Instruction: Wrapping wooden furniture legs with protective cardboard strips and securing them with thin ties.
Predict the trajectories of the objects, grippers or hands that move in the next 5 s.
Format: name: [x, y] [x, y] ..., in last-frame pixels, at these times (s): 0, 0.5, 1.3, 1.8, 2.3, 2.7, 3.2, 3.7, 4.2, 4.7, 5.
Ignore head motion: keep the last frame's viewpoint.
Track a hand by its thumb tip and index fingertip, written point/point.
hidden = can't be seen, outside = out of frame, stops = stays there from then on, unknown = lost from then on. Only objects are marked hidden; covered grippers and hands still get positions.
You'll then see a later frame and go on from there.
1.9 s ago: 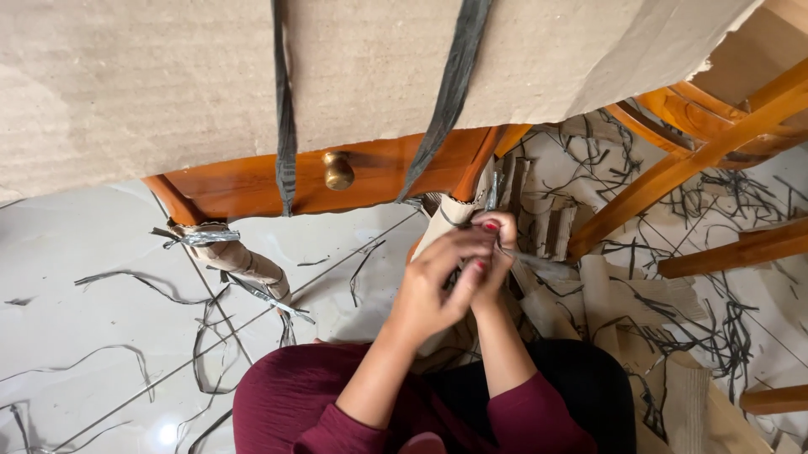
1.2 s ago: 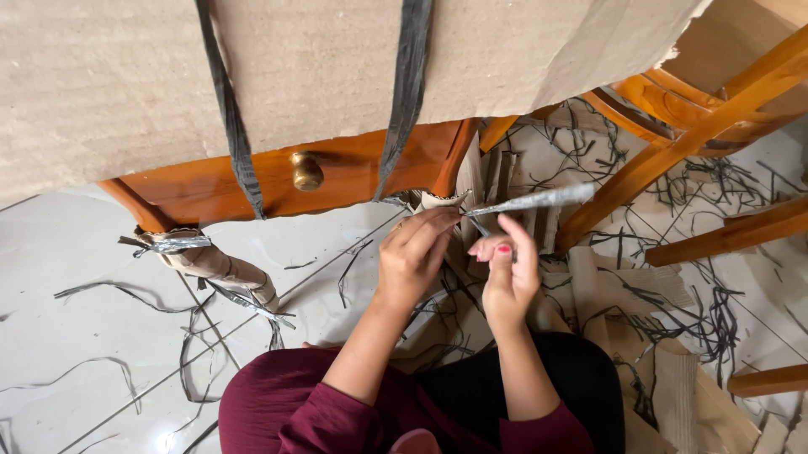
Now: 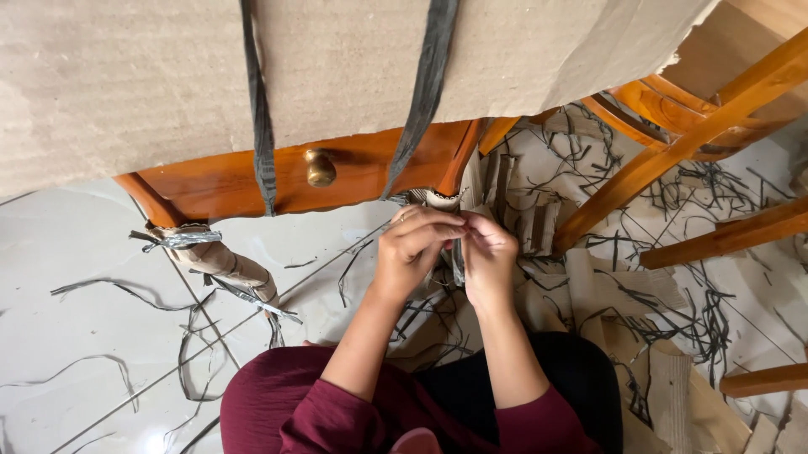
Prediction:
gray plastic raffia tie: [462, 227] [458, 220] [449, 221] [435, 220] [448, 214] [447, 217] [442, 216] [440, 217] [444, 213] [434, 208] [443, 211]
left hand: [453, 224]/[461, 236] [446, 229]/[454, 236] [447, 232]/[450, 238] [428, 216]/[420, 225] [417, 212]/[406, 222] [436, 219]/[423, 229] [448, 224]/[454, 225] [444, 216]/[447, 215] [441, 226]/[423, 201] [435, 217]/[415, 203] [438, 224]/[416, 202]
right hand: [459, 223]/[451, 217] [455, 237]/[459, 220] [452, 221]/[458, 221] [478, 219]/[457, 224] [497, 190]/[491, 205] [475, 220]/[461, 233] [469, 229]/[448, 238] [455, 222]/[451, 224] [455, 216]/[450, 217] [447, 214]/[445, 218] [452, 222]/[453, 218]

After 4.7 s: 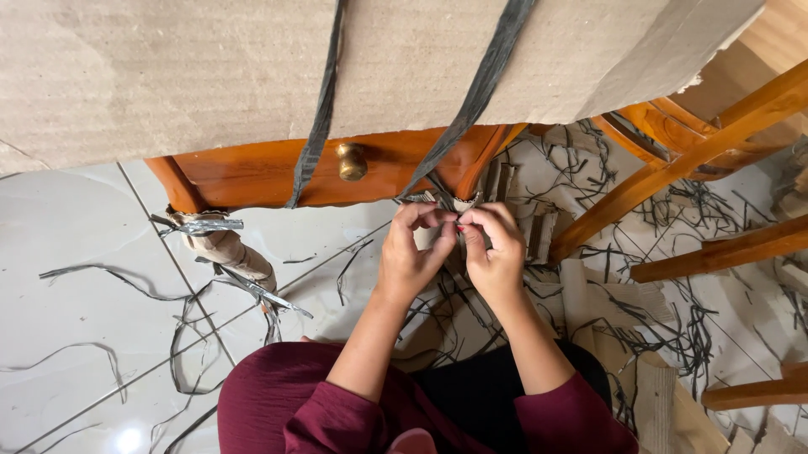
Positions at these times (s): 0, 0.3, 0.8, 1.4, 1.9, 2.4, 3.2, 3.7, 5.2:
gray plastic raffia tie: hidden hidden hidden hidden hidden hidden hidden [466, 318] [458, 239]
left hand: [450, 218]/[433, 202] [453, 226]/[434, 201] [460, 220]/[424, 198] [429, 223]/[409, 228] [413, 244]/[392, 236] [427, 343]/[418, 327] [452, 296]/[446, 285] [399, 331]/[397, 316] [408, 255]/[383, 218]
right hand: [462, 216]/[459, 220] [463, 224]/[464, 220] [461, 223]/[463, 220] [464, 220]/[464, 224] [479, 236]/[493, 212] [437, 286]/[444, 288] [471, 291]/[469, 287] [470, 318]/[467, 314] [461, 229]/[456, 227]

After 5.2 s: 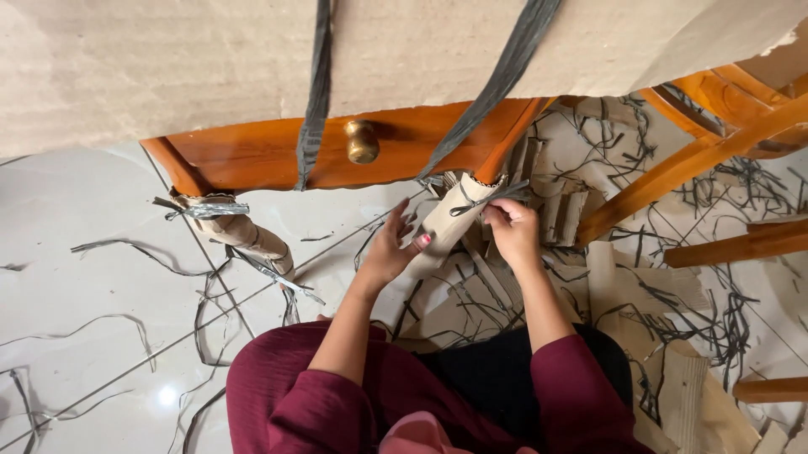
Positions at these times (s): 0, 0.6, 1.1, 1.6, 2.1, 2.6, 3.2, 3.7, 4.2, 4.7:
gray plastic raffia tie: [482, 222] [476, 224] [459, 253] [445, 251] [439, 231] [445, 232] [444, 230] [445, 227] [449, 214] [456, 236]
left hand: [431, 238]/[406, 200] [419, 243]/[413, 250] [458, 253]/[465, 248] [453, 243]/[452, 236] [440, 224]/[442, 210] [436, 236]/[434, 223] [407, 220]/[408, 209] [404, 194]/[406, 197] [430, 216]/[429, 207] [452, 226]/[452, 228]
right hand: [485, 212]/[481, 210] [484, 229]/[479, 223] [458, 264]/[459, 260] [459, 241]/[452, 234] [465, 242]/[448, 243] [462, 239]/[455, 241] [466, 232]/[464, 232] [459, 250]/[458, 258] [470, 237]/[469, 243] [456, 257]/[455, 264]

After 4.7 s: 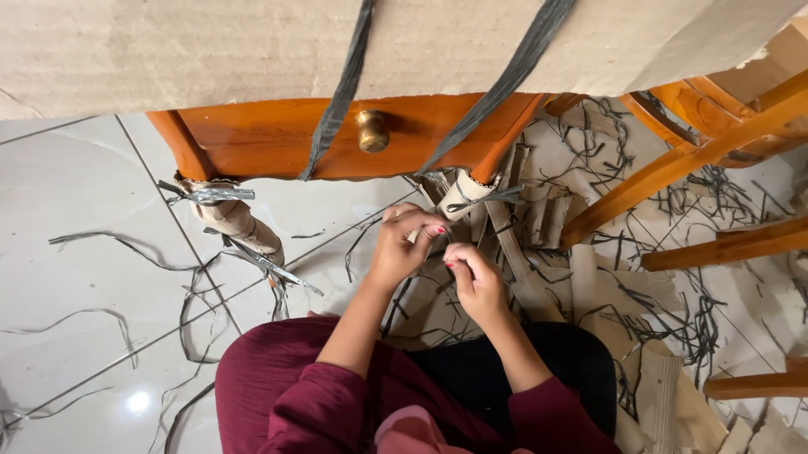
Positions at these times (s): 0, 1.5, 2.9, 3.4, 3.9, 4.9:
gray plastic raffia tie: [448, 236] [443, 220] [433, 218] stops
short gray raffia strip: hidden hidden hidden [435, 285] [469, 277] [499, 267]
left hand: [445, 226]/[445, 228] [437, 229]/[415, 207] [419, 312]/[417, 299] [412, 314]/[408, 303] [475, 310]/[474, 300] [442, 294]/[442, 289]
right hand: [448, 256]/[447, 264] [447, 223]/[446, 223] [445, 314]/[440, 309] [447, 287]/[451, 286] [466, 255]/[469, 257] [508, 277]/[509, 278]

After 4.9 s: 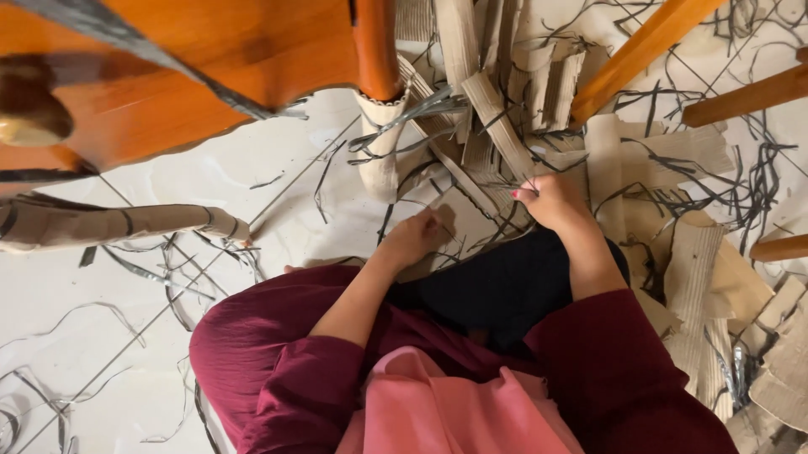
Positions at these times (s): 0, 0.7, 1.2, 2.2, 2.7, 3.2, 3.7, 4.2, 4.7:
gray plastic raffia tie: hidden hidden [531, 214] [503, 261] [474, 286] [493, 276] [453, 244] [436, 212] [476, 140]
left hand: [438, 231]/[440, 224] [484, 257]/[498, 251] [514, 267]/[524, 260] [494, 266]/[501, 259] [477, 275]/[482, 269] [476, 275]/[468, 290] [421, 246]/[417, 251] [386, 228]/[385, 227] [349, 177]/[352, 157]
right hand: [518, 196]/[521, 196] [565, 211]/[564, 205] [539, 213]/[535, 214] [515, 264]/[513, 262] [465, 325]/[462, 320] [512, 268]/[507, 256] [474, 245]/[480, 213] [488, 221]/[482, 216] [505, 151]/[502, 146]

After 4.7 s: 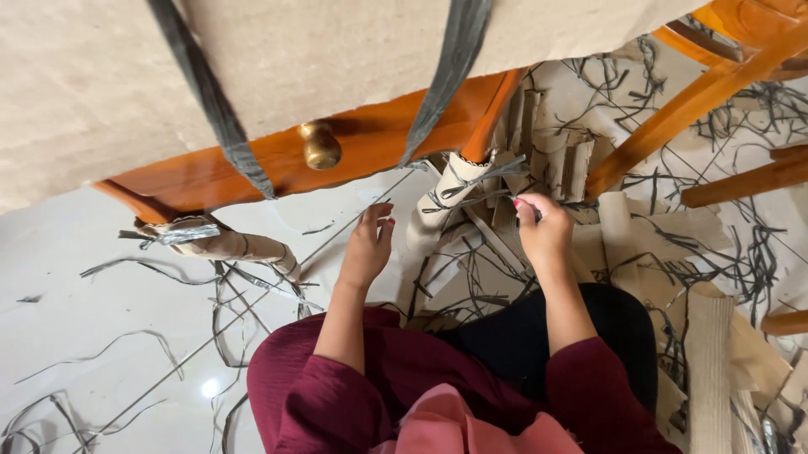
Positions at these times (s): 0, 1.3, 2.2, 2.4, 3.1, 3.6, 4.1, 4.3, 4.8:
gray plastic raffia tie: [495, 194] [432, 214] [433, 243] [427, 245] [417, 237] [419, 234] [418, 239] [417, 230] [424, 223]
left hand: [388, 222]/[390, 206] [396, 212]/[408, 210] [432, 238]/[435, 236] [431, 242]/[439, 240] [415, 232]/[418, 230] [400, 229]/[402, 223] [398, 233]/[410, 234] [380, 223]/[391, 222] [385, 215]/[408, 226]
right hand: [519, 204]/[517, 199] [458, 204]/[454, 205] [433, 252]/[430, 250] [429, 250]/[429, 249] [437, 238]/[424, 242] [437, 247]/[434, 247] [432, 245]/[429, 241] [442, 230]/[439, 230] [450, 221]/[449, 220]

